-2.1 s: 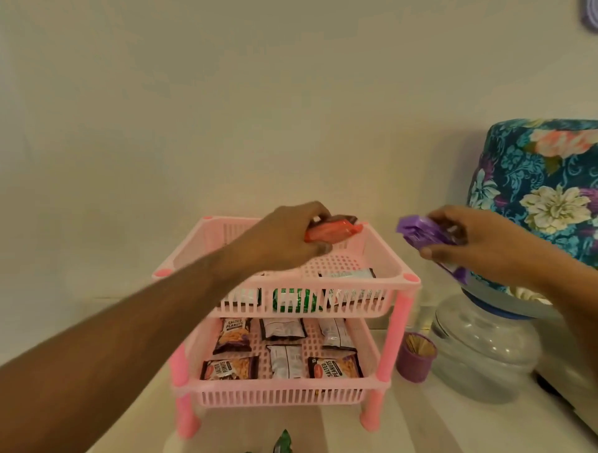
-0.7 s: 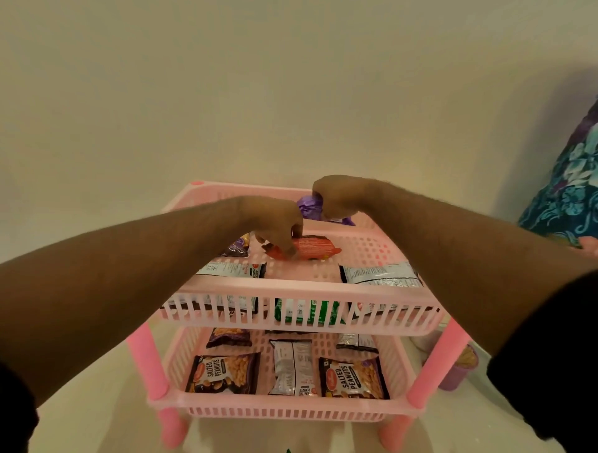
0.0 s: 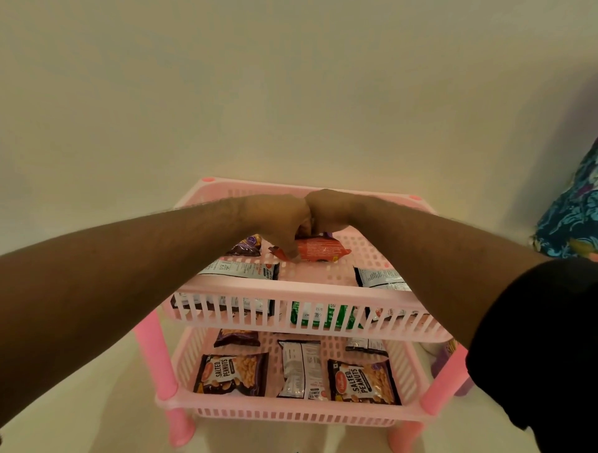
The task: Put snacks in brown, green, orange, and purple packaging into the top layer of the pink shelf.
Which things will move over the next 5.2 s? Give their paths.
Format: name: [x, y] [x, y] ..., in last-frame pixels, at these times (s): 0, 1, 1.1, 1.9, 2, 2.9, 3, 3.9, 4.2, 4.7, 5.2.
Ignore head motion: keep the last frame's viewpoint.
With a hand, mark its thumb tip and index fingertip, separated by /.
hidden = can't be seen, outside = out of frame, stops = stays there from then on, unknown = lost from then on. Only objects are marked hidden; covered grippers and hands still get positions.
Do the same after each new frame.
green snack packet: outside outside outside outside outside outside outside [333, 239] [325, 265] [324, 270] [326, 270]
green snack packet: hidden outside outside outside outside outside outside [411, 204] [380, 238] [372, 255] [384, 262]
left hand: [301, 258]/[309, 237] [330, 359]/[333, 327] [315, 413]/[317, 383] outside outside outside/[345, 445] outside/[359, 436] [312, 253]/[325, 228] [307, 270]/[317, 251] stops
right hand: [311, 232]/[306, 230] [369, 294]/[371, 289] [363, 352]/[364, 347] outside outside outside outside [403, 220]/[399, 201] [391, 246]/[380, 226] [383, 261]/[373, 243] [387, 251]/[376, 221]

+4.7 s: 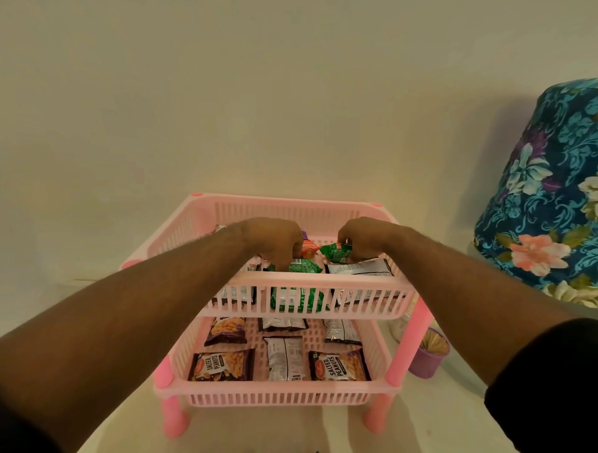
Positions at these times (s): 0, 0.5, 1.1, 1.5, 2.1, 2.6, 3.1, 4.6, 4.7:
green snack packet: outside outside outside outside outside outside outside hidden [332, 237]
left hand: [283, 269]/[295, 256] [283, 270]/[292, 254] [294, 275]/[288, 255] [258, 444]/[258, 425] outside outside/[222, 450] outside unknown
right hand: [349, 258]/[342, 244] [351, 249]/[342, 225] [350, 246]/[353, 245] [314, 409]/[321, 411] outside outside outside unknown

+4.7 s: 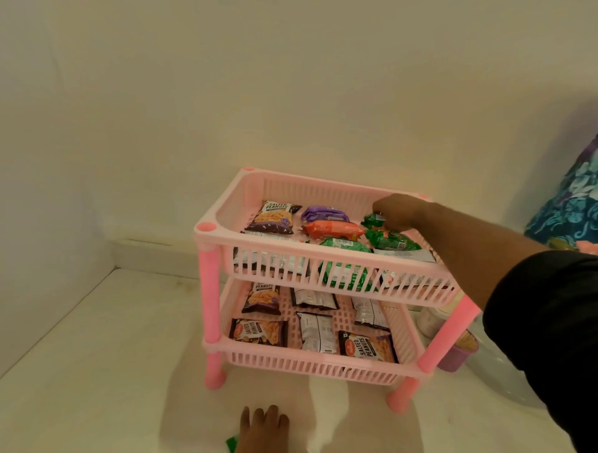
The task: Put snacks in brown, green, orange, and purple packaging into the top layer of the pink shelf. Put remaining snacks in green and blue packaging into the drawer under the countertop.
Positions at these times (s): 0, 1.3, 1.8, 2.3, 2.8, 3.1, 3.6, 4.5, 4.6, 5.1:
green snack packet: [376, 221] [396, 226] [396, 226] [396, 226] hidden hidden hidden hidden hidden hidden
left hand: outside/[280, 448] outside/[297, 438] outside outside outside outside outside outside outside outside
right hand: [389, 225]/[379, 217] outside outside outside outside outside outside unknown

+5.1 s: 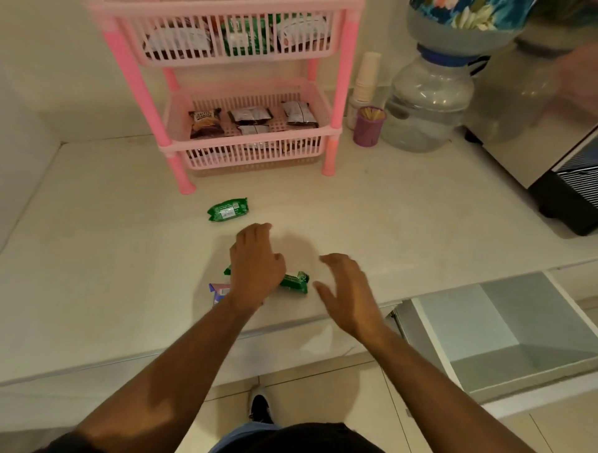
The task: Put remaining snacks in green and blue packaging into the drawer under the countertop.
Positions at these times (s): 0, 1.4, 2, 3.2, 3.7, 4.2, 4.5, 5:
green snack packet: [228, 209] [228, 209] [228, 209] [228, 209] [228, 209] [228, 209] [240, 204] [295, 212]
green snack packet: [228, 271] [460, 276] [473, 352] [451, 376] stops
green snack packet: [292, 282] [471, 298] [480, 352] [486, 365] stops
blue snack packet: [220, 292] [220, 292] [220, 292] [220, 292] [220, 292] [220, 292] [226, 286] [276, 271]
left hand: [273, 256]/[268, 228] [464, 293]/[463, 269] [467, 355]/[459, 346] [465, 336]/[465, 331] [386, 269]/[392, 267] [248, 209]/[249, 186] [236, 213]/[235, 194] [297, 222]/[297, 205]
right hand: [315, 281]/[319, 257] [467, 302]/[474, 285] [490, 352]/[481, 343] [492, 313]/[485, 309] [407, 268]/[404, 257] [242, 277]/[247, 250] [227, 289]/[226, 259] [290, 275]/[287, 258]

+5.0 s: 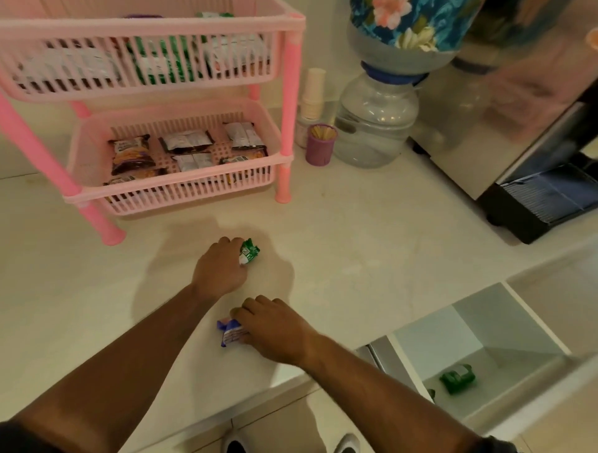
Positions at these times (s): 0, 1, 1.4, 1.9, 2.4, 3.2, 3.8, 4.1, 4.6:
green snack packet: [247, 252] [452, 355] [431, 360] hidden hidden [426, 376] hidden hidden hidden
blue snack packet: [232, 332] [457, 359] [437, 362] [433, 370] [441, 354] [441, 354] hidden hidden hidden
white drawer: [481, 369] [481, 369] [481, 369] [481, 369] [481, 369] [475, 363] [450, 328] [433, 318] [421, 322]
left hand: [250, 265]/[248, 244] [451, 365]/[450, 346] [423, 365]/[420, 347] [423, 377]/[414, 364] [455, 361]/[455, 349] [366, 311]/[367, 296] stops
right hand: [249, 334]/[243, 313] [473, 360]/[459, 343] [450, 358]/[439, 348] [444, 361]/[432, 351] [477, 338]/[475, 327] [486, 370]/[530, 388] [430, 313]/[451, 329] [402, 302]/[425, 313] [403, 310]/[443, 316]

